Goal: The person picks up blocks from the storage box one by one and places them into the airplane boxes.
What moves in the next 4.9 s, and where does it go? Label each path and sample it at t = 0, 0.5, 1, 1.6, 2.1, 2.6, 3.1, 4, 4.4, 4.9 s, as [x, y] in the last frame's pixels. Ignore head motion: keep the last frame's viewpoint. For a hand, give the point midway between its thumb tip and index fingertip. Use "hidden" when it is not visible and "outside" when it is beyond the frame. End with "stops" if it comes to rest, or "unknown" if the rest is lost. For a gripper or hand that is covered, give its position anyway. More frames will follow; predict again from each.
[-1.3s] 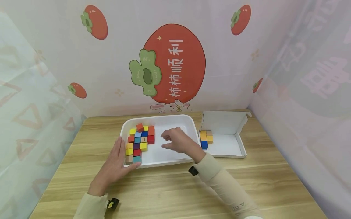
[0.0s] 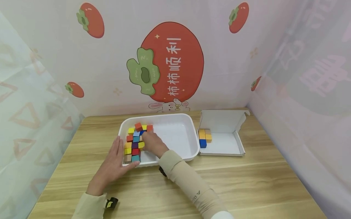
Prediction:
yellow cube block: [141, 145] [145, 144] [160, 138] [195, 133] [207, 144] [205, 147] stops
right hand: [141, 148] [144, 146] [161, 139] [198, 137] [210, 146] [208, 150] [206, 150] [171, 125] [147, 123] [138, 127]

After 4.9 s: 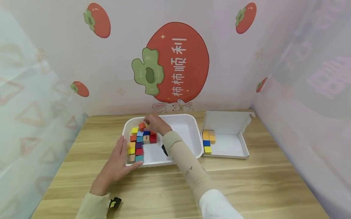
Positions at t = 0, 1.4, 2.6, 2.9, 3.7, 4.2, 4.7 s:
orange cube block: [142, 127] [182, 119] [215, 143] stops
right hand: [142, 127] [182, 122] [217, 145] [215, 146] [204, 136] [174, 126] [157, 132]

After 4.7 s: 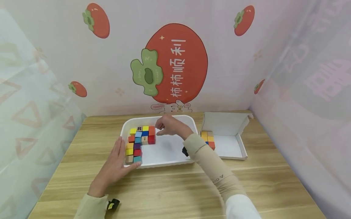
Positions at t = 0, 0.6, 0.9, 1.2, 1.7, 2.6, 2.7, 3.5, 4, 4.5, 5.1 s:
red cube block: [151, 140] [151, 140] [151, 140] [152, 139] [169, 132] [210, 142] [212, 145] [213, 150] stops
right hand: [155, 133] [152, 140] [151, 141] [153, 140] [170, 133] [213, 145] [215, 146] [217, 152] [215, 153] [200, 139] [165, 128]

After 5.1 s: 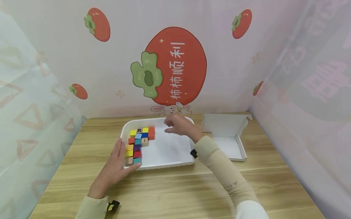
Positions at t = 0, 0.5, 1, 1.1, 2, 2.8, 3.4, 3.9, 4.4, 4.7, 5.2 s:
orange cube block: [151, 129] [151, 129] [151, 129] [151, 129] [161, 125] [211, 127] [219, 136] [216, 136] stops
right hand: [164, 130] [155, 130] [153, 131] [153, 131] [163, 127] [214, 131] [220, 140] [218, 142] [217, 141] [210, 135] [186, 127]

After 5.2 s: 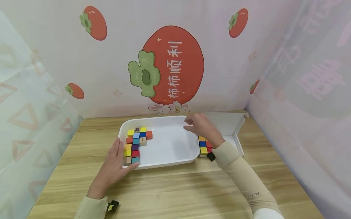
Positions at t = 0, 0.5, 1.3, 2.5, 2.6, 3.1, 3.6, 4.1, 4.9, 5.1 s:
orange cube block: [149, 135] [149, 135] [150, 135] [182, 127] [188, 128] [209, 135] [216, 138] stops
right hand: [184, 126] [160, 129] [150, 135] [183, 129] [189, 130] [210, 136] [219, 140] [217, 142] [203, 137] [191, 133]

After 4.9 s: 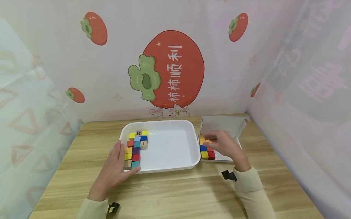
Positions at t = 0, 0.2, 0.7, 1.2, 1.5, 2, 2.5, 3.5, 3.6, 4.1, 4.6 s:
yellow cube block: [145, 133] [145, 133] [145, 133] [145, 133] [145, 133] [144, 133] [151, 130] [191, 138] [197, 139] [217, 145] [217, 149]
right hand: [204, 141] [192, 137] [160, 128] [149, 130] [147, 134] [146, 135] [151, 132] [193, 141] [199, 142] [219, 147] [220, 151]

